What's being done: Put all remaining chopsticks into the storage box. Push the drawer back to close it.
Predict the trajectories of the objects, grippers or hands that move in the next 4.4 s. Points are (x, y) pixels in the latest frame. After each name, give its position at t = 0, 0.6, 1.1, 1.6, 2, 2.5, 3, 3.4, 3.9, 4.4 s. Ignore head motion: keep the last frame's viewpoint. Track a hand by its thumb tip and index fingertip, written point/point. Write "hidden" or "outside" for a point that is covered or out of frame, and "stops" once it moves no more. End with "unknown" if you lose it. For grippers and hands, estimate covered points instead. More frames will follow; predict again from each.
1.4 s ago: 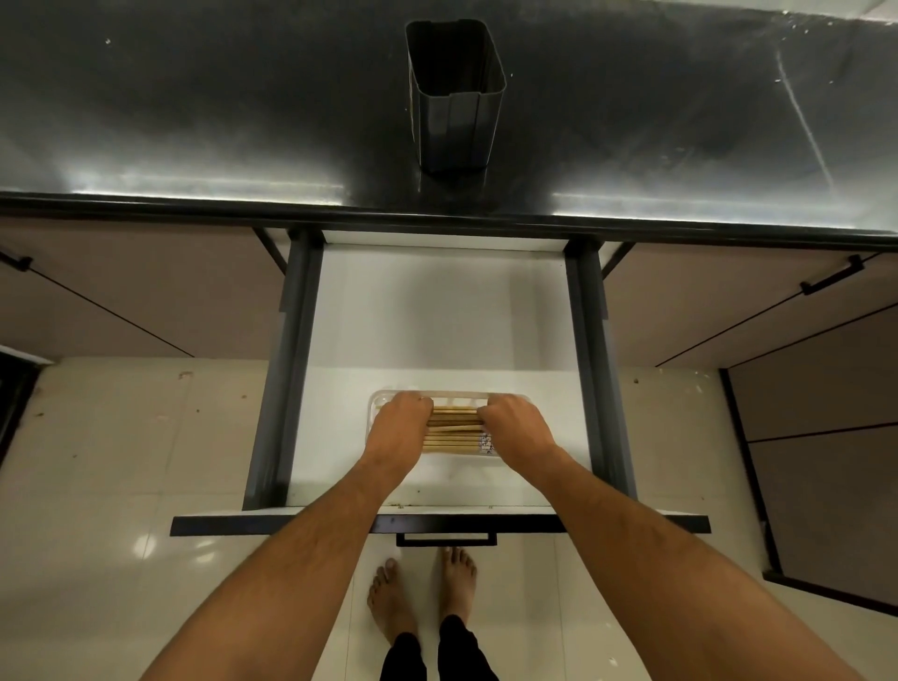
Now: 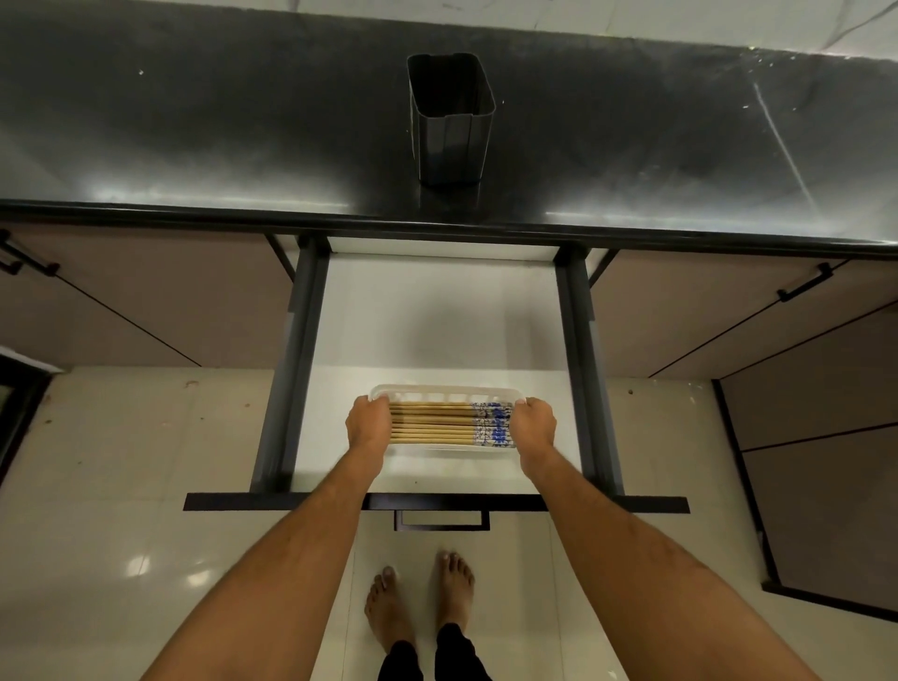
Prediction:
kitchen drawer with white interior and black handle: (441, 382) (441, 382) (441, 382) (441, 382) (441, 379) (440, 331) (440, 287) (442, 279) stops
left hand: (380, 399)/(385, 404) (392, 395)/(377, 383) (420, 507)/(413, 474) (427, 586)/(419, 551) (419, 544)/(438, 499) (415, 462)/(430, 423) (422, 350)/(432, 347) (424, 302)/(430, 299) (430, 294)/(435, 283) (447, 288)/(445, 272)
right hand: (524, 404)/(513, 412) (507, 397)/(514, 398) (481, 502)/(493, 462) (458, 582)/(464, 554) (460, 545)/(448, 518) (462, 445)/(451, 429) (454, 336)/(453, 338) (454, 295)/(451, 279) (453, 283)/(448, 272) (444, 278)/(444, 276)

